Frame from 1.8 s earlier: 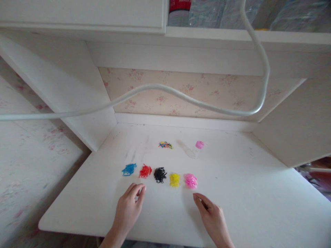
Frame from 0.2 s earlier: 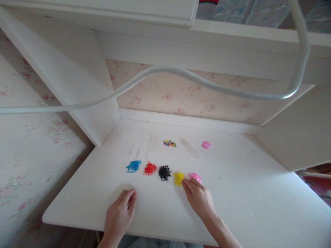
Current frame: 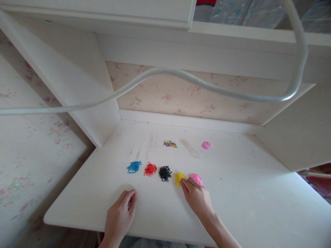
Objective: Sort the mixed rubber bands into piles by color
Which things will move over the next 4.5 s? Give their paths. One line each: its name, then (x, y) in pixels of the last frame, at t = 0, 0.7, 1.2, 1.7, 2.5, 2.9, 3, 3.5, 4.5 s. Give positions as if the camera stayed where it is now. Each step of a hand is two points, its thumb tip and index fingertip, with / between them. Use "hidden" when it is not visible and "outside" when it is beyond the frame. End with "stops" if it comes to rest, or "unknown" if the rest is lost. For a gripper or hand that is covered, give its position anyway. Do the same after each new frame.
yellow rubber band: (180, 180) (173, 179) (173, 179) (172, 179) (173, 177) hidden hidden hidden hidden
left hand: (136, 196)/(136, 194) (137, 197)/(137, 194) (137, 198)/(138, 195) (137, 198)/(138, 195) (137, 198)/(138, 196) (137, 198)/(138, 196) (138, 198)/(138, 196) (150, 183)/(152, 184) (167, 146)/(168, 147)
right hand: (183, 182)/(181, 184) (187, 199)/(182, 196) (175, 188)/(174, 181) (174, 187)/(173, 182) (174, 183)/(174, 180) (175, 191)/(174, 183) (176, 192)/(174, 184) (192, 197)/(194, 208) (195, 192)/(195, 202)

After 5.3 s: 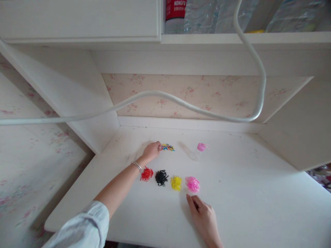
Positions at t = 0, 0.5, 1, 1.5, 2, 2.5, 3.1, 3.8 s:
red rubber band: (160, 147) (158, 147) (156, 148) (155, 150) (154, 152) (154, 152) (154, 152) (148, 160)
pink rubber band: hidden hidden hidden (165, 148) (191, 174) hidden hidden hidden
left hand: (161, 150)/(160, 146) (161, 148)/(160, 146) (155, 147)/(159, 147) (165, 152)/(167, 149) (190, 175)/(193, 172) (175, 164)/(178, 163) (125, 199)/(126, 196) (125, 200)/(129, 198)
right hand: (189, 197)/(189, 207) (189, 196)/(190, 208) (188, 197)/(190, 208) (188, 197)/(190, 208) (188, 197)/(190, 208) (189, 198)/(191, 209) (162, 162)/(162, 163) (149, 160)/(150, 163)

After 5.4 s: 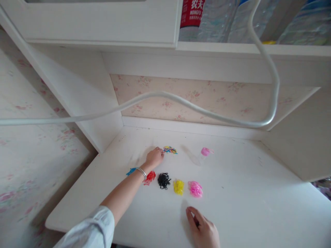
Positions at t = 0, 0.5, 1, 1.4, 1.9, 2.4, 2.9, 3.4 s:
red rubber band: (163, 152) (162, 151) (147, 175) (148, 182) hidden hidden hidden hidden
left hand: (164, 154)/(163, 152) (163, 153)/(162, 150) (146, 173)/(147, 175) (146, 184)/(147, 186) (135, 190)/(135, 191) (129, 192)/(129, 200) stops
right hand: (189, 212)/(187, 211) (190, 212)/(186, 211) (189, 213)/(186, 212) (188, 214)/(185, 212) (187, 212)/(185, 213) (176, 162)/(174, 163) (171, 151)/(173, 152) (170, 150)/(171, 150)

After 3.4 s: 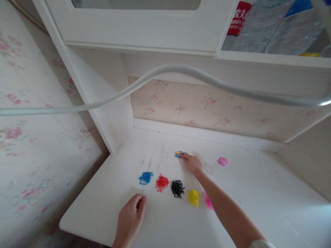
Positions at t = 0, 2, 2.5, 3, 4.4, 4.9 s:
red rubber band: (183, 156) (159, 182) hidden hidden hidden hidden
blue rubber band: hidden hidden hidden (178, 156) (174, 155) (148, 175)
left hand: (145, 198)/(144, 205) (144, 199)/(143, 207) (155, 191)/(154, 196) (177, 158)/(176, 157) (173, 155)/(172, 156) (149, 173)/(149, 172)
right hand: (183, 156)/(183, 156) (161, 185)/(164, 191) unknown

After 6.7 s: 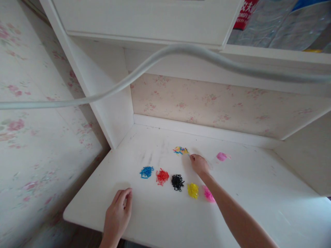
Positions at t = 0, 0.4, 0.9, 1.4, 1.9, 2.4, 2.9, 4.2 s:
blue rubber band: (189, 155) (159, 166) (147, 173) hidden hidden hidden hidden hidden
blue rubber band: hidden hidden hidden hidden (176, 151) (176, 151) (160, 157) hidden
left hand: (131, 195)/(132, 191) (131, 195)/(133, 191) (130, 195)/(132, 192) (143, 187)/(145, 186) (174, 158)/(174, 158) (177, 154)/(174, 150) (159, 157)/(159, 158) (137, 199)/(138, 196)
right hand: (191, 156)/(191, 160) (163, 167)/(162, 171) (149, 179)/(148, 182) (195, 210)/(191, 210) (203, 210)/(199, 209) (204, 209)/(199, 209) (203, 212)/(199, 210) (183, 159)/(182, 159)

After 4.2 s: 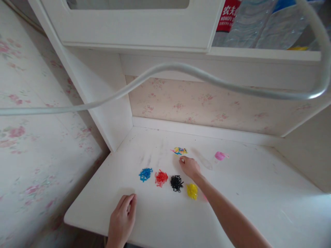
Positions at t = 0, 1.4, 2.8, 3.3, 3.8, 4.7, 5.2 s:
blue rubber band: hidden hidden (179, 153) (179, 153) (181, 152) (154, 162) (142, 176)
left hand: (135, 200)/(137, 198) (136, 199)/(137, 198) (137, 197)/(139, 196) (174, 167)/(173, 170) (184, 156)/(180, 155) (152, 164)/(152, 165) (141, 179)/(140, 180)
right hand: (181, 160)/(181, 159) (176, 156)/(178, 152) (170, 191)/(168, 197) unknown

